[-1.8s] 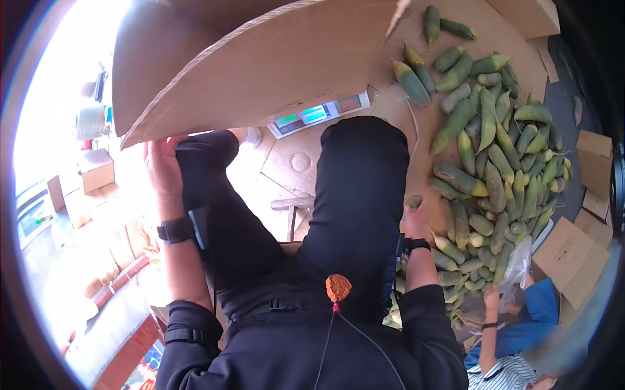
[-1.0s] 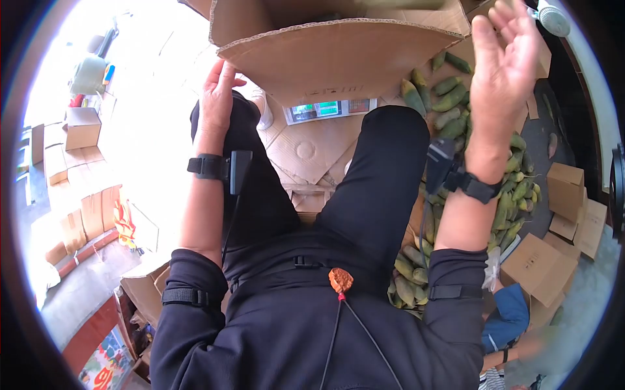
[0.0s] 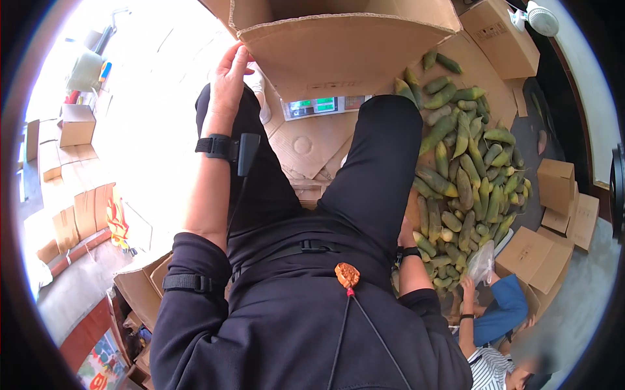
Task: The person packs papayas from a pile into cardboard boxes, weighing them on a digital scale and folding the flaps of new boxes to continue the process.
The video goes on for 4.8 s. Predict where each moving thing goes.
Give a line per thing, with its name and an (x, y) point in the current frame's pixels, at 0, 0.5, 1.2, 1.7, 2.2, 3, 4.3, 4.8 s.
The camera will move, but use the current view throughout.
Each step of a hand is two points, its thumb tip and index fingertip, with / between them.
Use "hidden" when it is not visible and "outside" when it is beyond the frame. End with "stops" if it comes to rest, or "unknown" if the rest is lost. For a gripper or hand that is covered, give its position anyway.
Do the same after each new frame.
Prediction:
long green papaya: hidden hidden (382, 275) (382, 275) (382, 275) (382, 276) (416, 221) (528, 53)
left hand: (243, 46)/(250, 42) (242, 52)/(249, 49) (243, 50)/(247, 50) (248, 51)/(250, 53) (245, 50)/(245, 53) (247, 54)/(251, 58) (252, 54)/(254, 51) (250, 57)/(253, 52)
right hand: (397, 214)/(391, 215) (383, 248)/(384, 252) (358, 283)/(356, 286) (370, 268)/(370, 269) (362, 268)/(361, 264) (359, 267)/(358, 267) (424, 226)/(432, 218) (585, 120)/(587, 101)

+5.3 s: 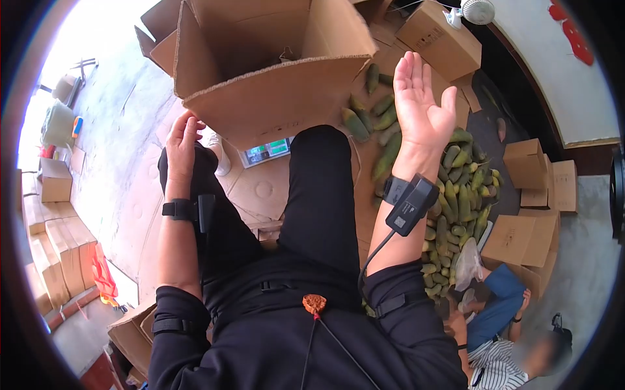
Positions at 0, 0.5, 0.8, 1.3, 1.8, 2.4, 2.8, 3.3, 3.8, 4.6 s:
left hand: (192, 118)/(196, 109) (322, 190)/(332, 172) (367, 197)/(368, 180) (366, 200)/(369, 186) (363, 205)/(369, 193) (356, 198)/(360, 187) (360, 201)/(360, 186) (357, 201)/(355, 183) (356, 202)/(358, 188) (359, 187)/(364, 181)
right hand: (454, 87)/(426, 63) (444, 120)/(414, 92) (436, 130)/(404, 99) (427, 135)/(395, 108) (423, 146)/(397, 121) (414, 144)/(391, 127) (413, 144)/(389, 127) (412, 142)/(383, 124) (412, 146)/(387, 130) (418, 151)/(397, 133)

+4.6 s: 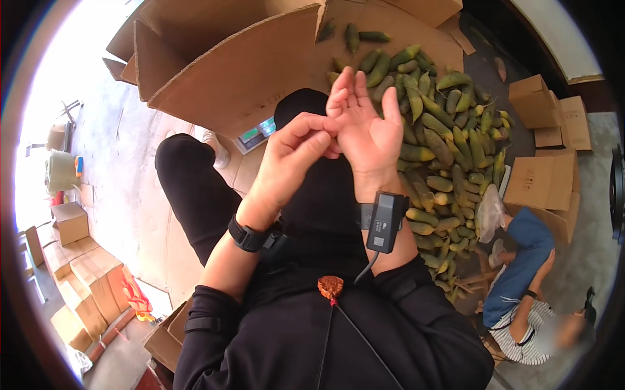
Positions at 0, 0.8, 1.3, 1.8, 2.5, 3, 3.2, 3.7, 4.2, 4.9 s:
left hand: (329, 139)/(335, 132) (258, 105)/(323, 92) (253, 107)/(315, 93) (278, 115)/(326, 107) (299, 115)/(345, 111) (307, 122)/(353, 125) (298, 126)/(347, 122) (323, 129)/(356, 132) (289, 150)/(329, 143) (150, 131)/(170, 111)
right hand: (393, 88)/(363, 74) (415, 88)/(387, 69) (414, 93)/(390, 74) (320, 104)/(316, 79) (308, 118)/(315, 80) (317, 121)/(317, 92) (299, 138)/(302, 106) (310, 135)/(331, 105) (408, 122)/(419, 115) (396, 131)/(398, 123)

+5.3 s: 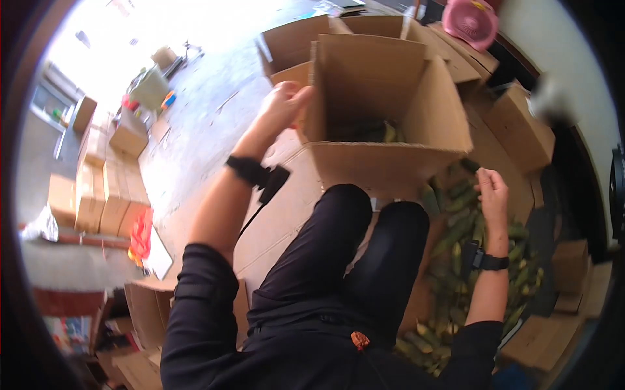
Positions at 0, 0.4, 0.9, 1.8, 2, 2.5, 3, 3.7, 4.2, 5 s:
open cardboard box with papayas: (383, 112) (375, 111) (338, 114) (201, 236) (208, 243) stops
empty open cardboard box: (290, 54) (290, 54) (290, 54) (290, 54) (290, 54) (290, 54) (290, 54) (319, 71) (280, 87) (364, 84)
left hand: (311, 90)/(298, 92) (313, 91)/(305, 97) (257, 122)/(257, 131) (161, 286)/(166, 294) (160, 278)/(159, 290) (154, 214)/(150, 210) (263, 96)/(259, 75) (294, 76)/(291, 71) (244, 59)/(235, 62) (288, 122)/(293, 110)
right hand: (481, 170)/(478, 176) (453, 125)/(464, 131) (418, 111)/(422, 119) (201, 203)/(210, 196) (218, 192)/(229, 193) (346, 162)/(347, 168) (368, 174)/(367, 178) (374, 167)/(374, 170) (362, 172)/(364, 173) (353, 185)/(354, 181)

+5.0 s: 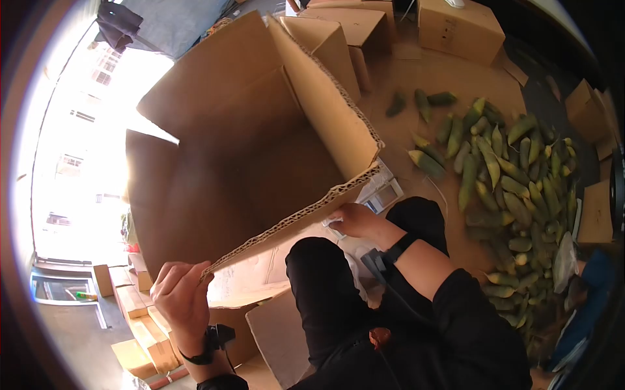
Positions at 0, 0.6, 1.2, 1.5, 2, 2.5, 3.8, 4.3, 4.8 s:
empty open cardboard box: (254, 156) (302, 141) (311, 164) (315, 160) (307, 159) stops
left hand: (209, 272)/(202, 265) (288, 216)/(287, 212) (293, 222)/(294, 221) (299, 220)/(299, 219) (287, 209)/(285, 219) (286, 224)/(290, 216) (403, 283)/(397, 278) (392, 293)/(386, 286) (388, 298)/(383, 292)
right hand: (331, 226)/(332, 219) (344, 215)/(345, 199) (356, 212)/(361, 209) (361, 209)/(365, 208) (352, 213)/(358, 209) (350, 217)/(357, 212) (442, 209)/(420, 216) (427, 221)/(404, 230) (415, 233)/(392, 242)

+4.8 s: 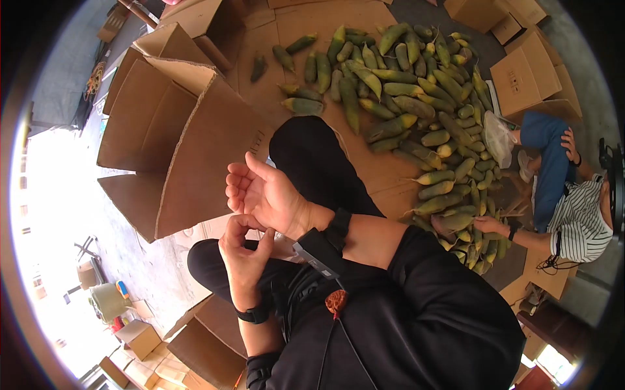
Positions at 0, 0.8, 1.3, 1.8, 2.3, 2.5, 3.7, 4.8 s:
right hand: (251, 153)/(233, 171) (253, 155)/(236, 172) (254, 162)/(240, 177) (261, 157)/(252, 169) (405, 130)/(401, 131) (408, 167)/(406, 169) (412, 218)/(411, 219) unknown

